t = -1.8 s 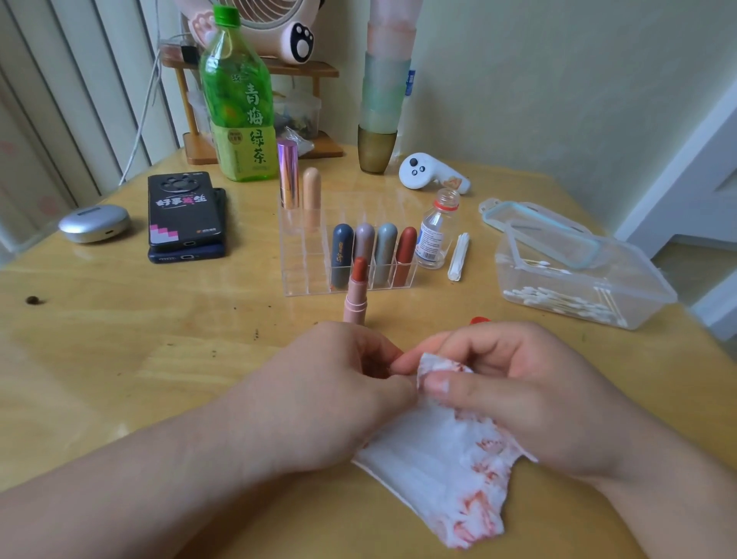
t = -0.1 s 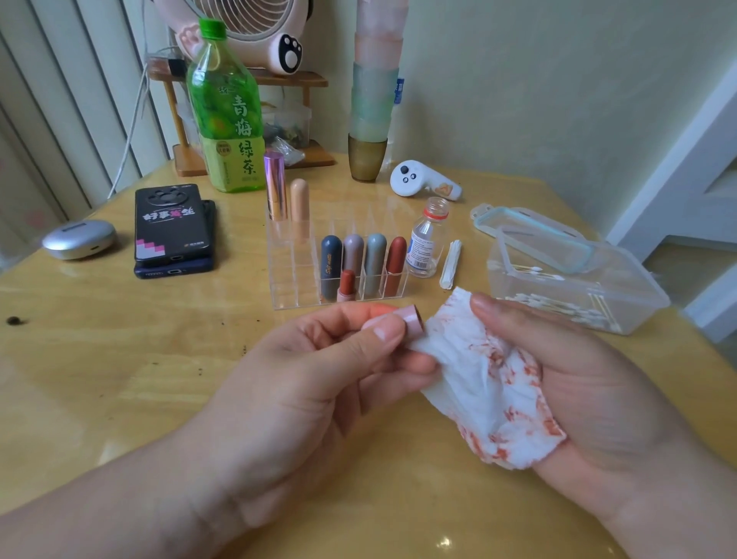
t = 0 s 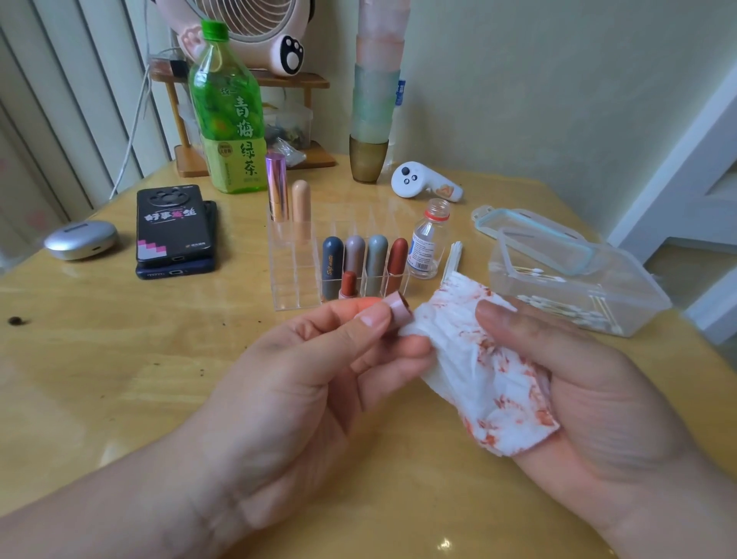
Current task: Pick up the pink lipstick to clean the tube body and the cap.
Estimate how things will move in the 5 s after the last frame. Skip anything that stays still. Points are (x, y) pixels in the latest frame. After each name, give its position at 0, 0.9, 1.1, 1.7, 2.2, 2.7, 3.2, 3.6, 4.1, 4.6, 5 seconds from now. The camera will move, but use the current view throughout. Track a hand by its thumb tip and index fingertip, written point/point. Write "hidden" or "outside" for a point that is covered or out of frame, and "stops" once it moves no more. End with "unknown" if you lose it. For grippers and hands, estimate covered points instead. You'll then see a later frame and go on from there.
pink lipstick cap: (386, 316) (407, 332) (408, 340) (412, 346) (410, 347) (407, 349) (405, 348) (409, 354) (412, 344) (407, 360) (406, 355)
stained white wipe: (484, 367) hidden hidden (486, 407) (471, 372) (475, 373) (479, 417) (478, 380) (489, 426) (471, 381) (489, 402)
left hand: (390, 322)/(413, 316) (408, 334)/(444, 339) (416, 332)/(447, 341) (419, 373)/(417, 331) (416, 317)/(439, 379) (400, 303)/(413, 380) (414, 374)/(418, 361) (412, 318)/(410, 418) (411, 366)/(424, 340) (423, 351)/(422, 400) (433, 379)/(426, 349)

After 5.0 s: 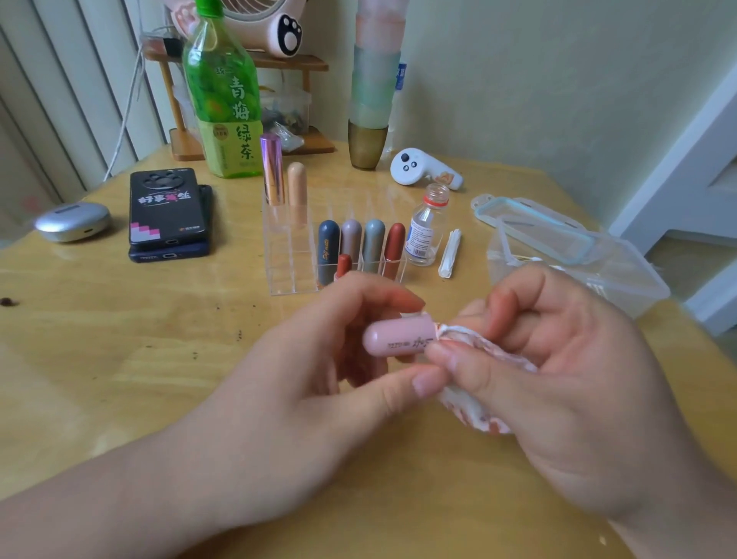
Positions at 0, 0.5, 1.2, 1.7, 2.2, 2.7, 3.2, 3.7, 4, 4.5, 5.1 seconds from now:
pink lipstick cap: (400, 337) (403, 335) (390, 376) (409, 363) (401, 359) (402, 345) (409, 340) (412, 355) (411, 362) stops
stained white wipe: (481, 378) (467, 422) (472, 402) (423, 428) stops
cotton swab: hidden hidden hidden (474, 327) (492, 333) (486, 310) (497, 302) (503, 301) (493, 308) (502, 300) (501, 301)
left hand: (427, 360)/(421, 331) (418, 351)/(404, 348) (446, 371)/(420, 389) (439, 372)/(420, 379) (432, 363)/(417, 362) (412, 352)/(428, 353) (412, 338)/(427, 337) (428, 367)/(422, 357) (429, 381)/(416, 360) (426, 393)/(413, 364) (417, 386)/(408, 358)
right hand: (426, 360)/(494, 341) (441, 378)/(470, 331) (469, 339)/(499, 329) (437, 372)/(486, 364) (493, 343)/(497, 313) (484, 310)/(482, 308) (492, 293)/(505, 311) (495, 289)/(512, 308) (496, 299)/(496, 306) (504, 286)/(509, 294) (508, 303)/(504, 296)

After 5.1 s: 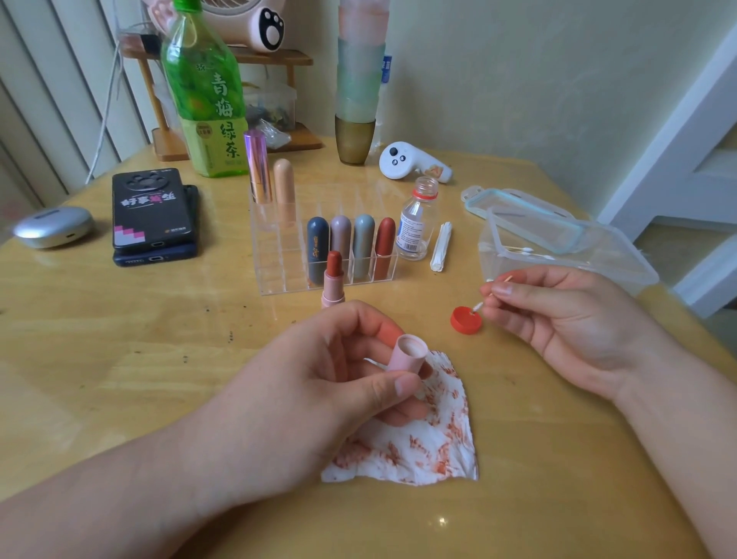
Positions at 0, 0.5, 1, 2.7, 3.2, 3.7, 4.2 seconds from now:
pink lipstick cap: (405, 357) (409, 340) (411, 340) (395, 330) (392, 319) (399, 326) (402, 325)
cotton swab: (493, 293) (478, 302) (468, 312) (454, 326) (453, 330) (452, 334) (453, 323)
left hand: (411, 380)/(400, 353) (419, 354)/(431, 344) (408, 361)/(433, 344) (386, 305)/(426, 342) (414, 339)/(427, 327) (404, 314)/(421, 299) (404, 312)/(437, 328)
right hand: (500, 295)/(496, 287) (501, 305)/(503, 292) (482, 319)/(486, 311) (461, 319)/(479, 324) unknown

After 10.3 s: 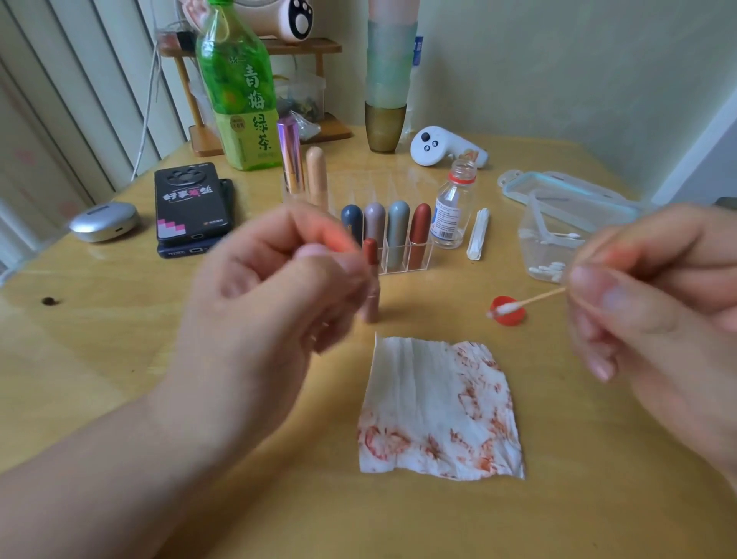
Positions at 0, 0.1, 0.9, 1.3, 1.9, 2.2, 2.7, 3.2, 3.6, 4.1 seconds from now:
pink lipstick cap: (314, 255) (273, 237) (322, 295) stops
pink lipstick tube with red tip: (371, 284) (371, 284) (371, 284) (366, 284) (427, 295) (440, 294) (447, 298) stops
cotton swab: (537, 299) (540, 281) (501, 290) (473, 295) (495, 282) (497, 303) (497, 308) (487, 316) (497, 306) (491, 310)
left hand: (345, 280)/(349, 281) (314, 258)/(318, 264) (381, 319)/(347, 268) (387, 302)/(372, 286) (466, 351)/(461, 347) (476, 357)/(482, 350) (487, 371)/(466, 338) (471, 369)/(470, 340) (470, 372)/(468, 331) (475, 377)/(479, 340)
right hand: (584, 271)/(593, 285) (573, 261)/(582, 277) (533, 306)/(531, 290) (510, 327)/(475, 300) (525, 300)/(509, 310) (521, 313)/(509, 310) (517, 322)/(511, 317) (501, 331)/(501, 332) (510, 319)/(515, 317) (505, 324)/(507, 323)

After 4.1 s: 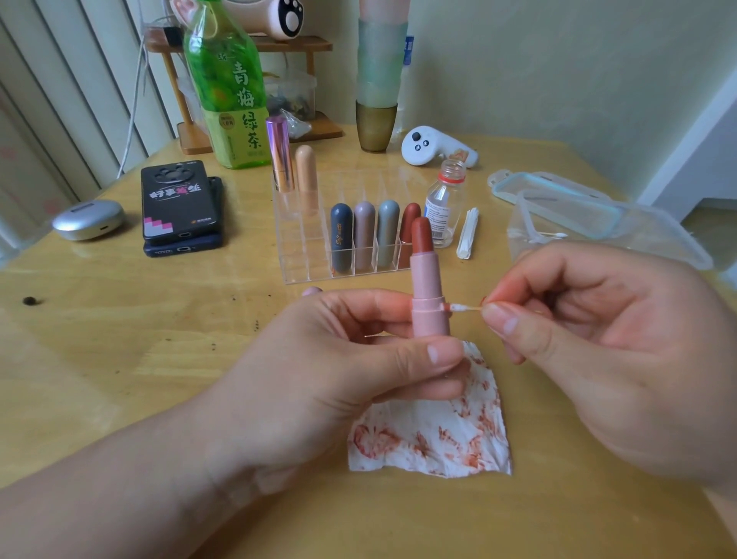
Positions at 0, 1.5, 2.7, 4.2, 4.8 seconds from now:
pink lipstick tube with red tip: (428, 300) (431, 304) (425, 296) (421, 282) (419, 282)
cotton swab: (478, 308) (478, 314) (477, 307) (508, 260) (515, 318)
left hand: (461, 374)/(466, 338) (457, 378)/(454, 320) (456, 365)/(461, 320) (431, 326)/(457, 329) (437, 326)/(434, 320)
right hand: (492, 322)/(493, 321) (489, 328)/(493, 327) (488, 318)/(496, 322) (513, 266)/(523, 274) (517, 317)/(536, 332)

